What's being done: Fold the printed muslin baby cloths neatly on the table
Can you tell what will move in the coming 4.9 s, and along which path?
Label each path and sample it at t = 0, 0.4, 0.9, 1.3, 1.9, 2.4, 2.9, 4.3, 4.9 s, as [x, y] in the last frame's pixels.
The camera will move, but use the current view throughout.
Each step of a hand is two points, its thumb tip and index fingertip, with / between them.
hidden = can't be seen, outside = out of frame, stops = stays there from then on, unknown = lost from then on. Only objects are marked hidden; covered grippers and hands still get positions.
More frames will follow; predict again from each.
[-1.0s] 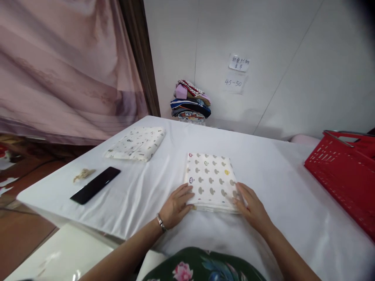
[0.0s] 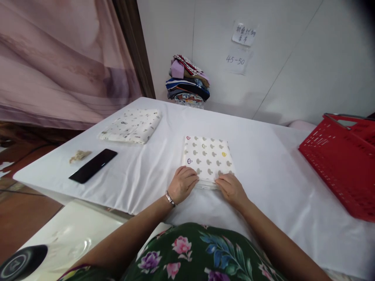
left hand: [197, 180]/[200, 180] [200, 184]/[201, 181] [202, 183]/[202, 180] [202, 182]/[205, 180] [201, 180]/[204, 180] [199, 183]/[203, 181] [192, 182]/[195, 181] [217, 182]/[212, 176] [226, 190]/[229, 170]
right hand: [218, 183]/[214, 183] [217, 185]/[213, 183] [216, 184]/[213, 183] [216, 183]/[212, 181] [217, 182]/[212, 181] [217, 185]/[211, 182] [219, 186]/[211, 184] [213, 150]/[210, 145] [224, 144]/[220, 138]

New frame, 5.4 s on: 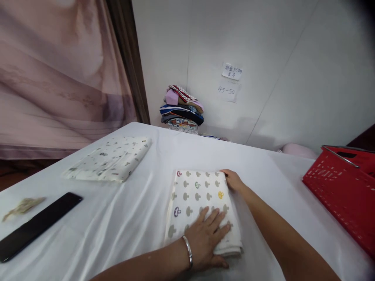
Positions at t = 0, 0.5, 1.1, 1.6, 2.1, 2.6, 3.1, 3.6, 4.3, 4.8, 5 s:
folded muslin cloth with grey mushroom print: [202, 207] [202, 210] [204, 212] [218, 217] [223, 209] [223, 210] [217, 210] [215, 211] [216, 216] [214, 217] [213, 219]
left hand: [231, 270]/[233, 226] [233, 273]/[231, 229] [175, 217]/[171, 201] [187, 229]/[188, 214] [181, 196]/[183, 186] [183, 195]/[187, 184] [173, 200]/[179, 191] [201, 227]/[202, 206] [212, 233]/[212, 210] stops
right hand: [224, 176]/[218, 173] [206, 197]/[204, 184] [229, 219]/[236, 201] [235, 212]/[231, 199] [221, 260]/[215, 236] [222, 259]/[215, 236] [224, 263]/[211, 242] [220, 264]/[212, 237] [214, 190]/[216, 178] [204, 183]/[205, 173] [215, 191]/[215, 180]

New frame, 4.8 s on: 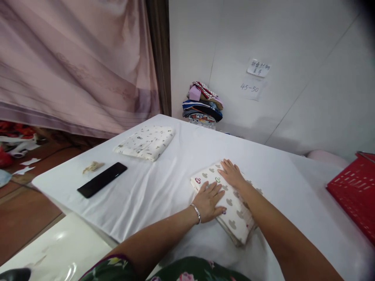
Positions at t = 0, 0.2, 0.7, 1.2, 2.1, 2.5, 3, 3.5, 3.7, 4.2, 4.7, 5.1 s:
folded muslin cloth with grey mushroom print: [227, 199] [226, 201] [228, 196] [229, 196] [232, 204] stops
left hand: [226, 210]/[226, 192] [226, 211]/[226, 192] [227, 218]/[227, 197] [230, 232]/[234, 217] [199, 222]/[206, 216] [207, 202]/[204, 197] [210, 208]/[206, 213] [212, 215]/[208, 218] [208, 214]/[206, 217] [209, 189]/[207, 192] [206, 184]/[205, 191] [204, 174]/[204, 181]
right hand: [219, 171]/[221, 163] [229, 179]/[229, 170] [250, 186]/[251, 181] [250, 188]/[252, 187] [223, 224]/[219, 206] [213, 222]/[209, 206] [212, 221]/[213, 221] [214, 220]/[214, 223] [210, 227]/[212, 222] [213, 241]/[207, 225] [213, 244]/[206, 231] [218, 245]/[205, 233]

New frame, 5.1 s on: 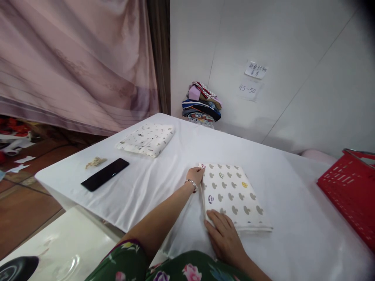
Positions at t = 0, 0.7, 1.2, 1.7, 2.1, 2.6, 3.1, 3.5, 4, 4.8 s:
folded muslin cloth with grey mushroom print: [232, 195] [227, 195] [221, 190] [215, 176] [215, 173] [218, 176] stops
left hand: [204, 170]/[203, 176] [204, 163]/[198, 158] [207, 155]/[205, 151] [220, 185]/[220, 173] [233, 200]/[233, 184] [235, 202]/[239, 192] [237, 201]/[241, 195] [239, 201]/[243, 196] [237, 199]/[241, 196] [239, 205]/[238, 203]
right hand: [217, 233]/[205, 223] [233, 223]/[227, 211] [242, 192]/[247, 182] [241, 185]/[240, 182] [244, 191]/[241, 186] [247, 201]/[244, 195] [246, 204]/[244, 206] [247, 207]/[247, 211] [245, 205]/[248, 212] [245, 204]/[247, 210]

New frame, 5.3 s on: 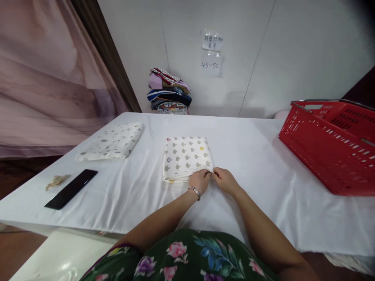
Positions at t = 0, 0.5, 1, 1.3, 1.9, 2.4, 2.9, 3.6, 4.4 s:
left hand: [209, 173]/[212, 176] [210, 180]/[213, 181] [213, 186]/[214, 176] [210, 185]/[211, 175] [172, 181]/[175, 173] [170, 176]/[171, 173] [167, 177]/[172, 173] [176, 176]/[180, 174] [179, 178]/[181, 177]
right hand: [214, 174]/[216, 178] [214, 175]/[216, 179] [212, 177]/[215, 179] [210, 177]/[216, 179] [210, 174]/[212, 170] [212, 174]/[210, 168] [210, 176]/[206, 170] [203, 175]/[200, 174] [203, 177]/[200, 177]

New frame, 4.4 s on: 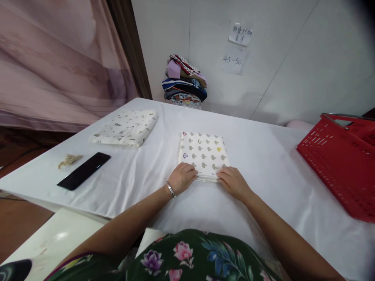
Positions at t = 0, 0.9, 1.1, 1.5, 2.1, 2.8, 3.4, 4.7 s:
folded muslin cloth with grey mushroom print: [203, 155] [204, 155] [204, 156] [203, 157] [202, 157] [202, 158] [201, 159] [208, 160]
left hand: [196, 176]/[198, 175] [192, 170]/[196, 170] [191, 172]/[196, 172] [188, 175]/[193, 173] [193, 168]/[193, 166] [200, 171]/[199, 160] [201, 171]/[199, 159] unknown
right hand: [220, 179]/[217, 178] [224, 175]/[217, 173] [222, 177]/[216, 176] [225, 183]/[217, 176] [221, 178]/[216, 174] [209, 160]/[210, 152] [181, 142]/[184, 135] [207, 142]/[211, 137]

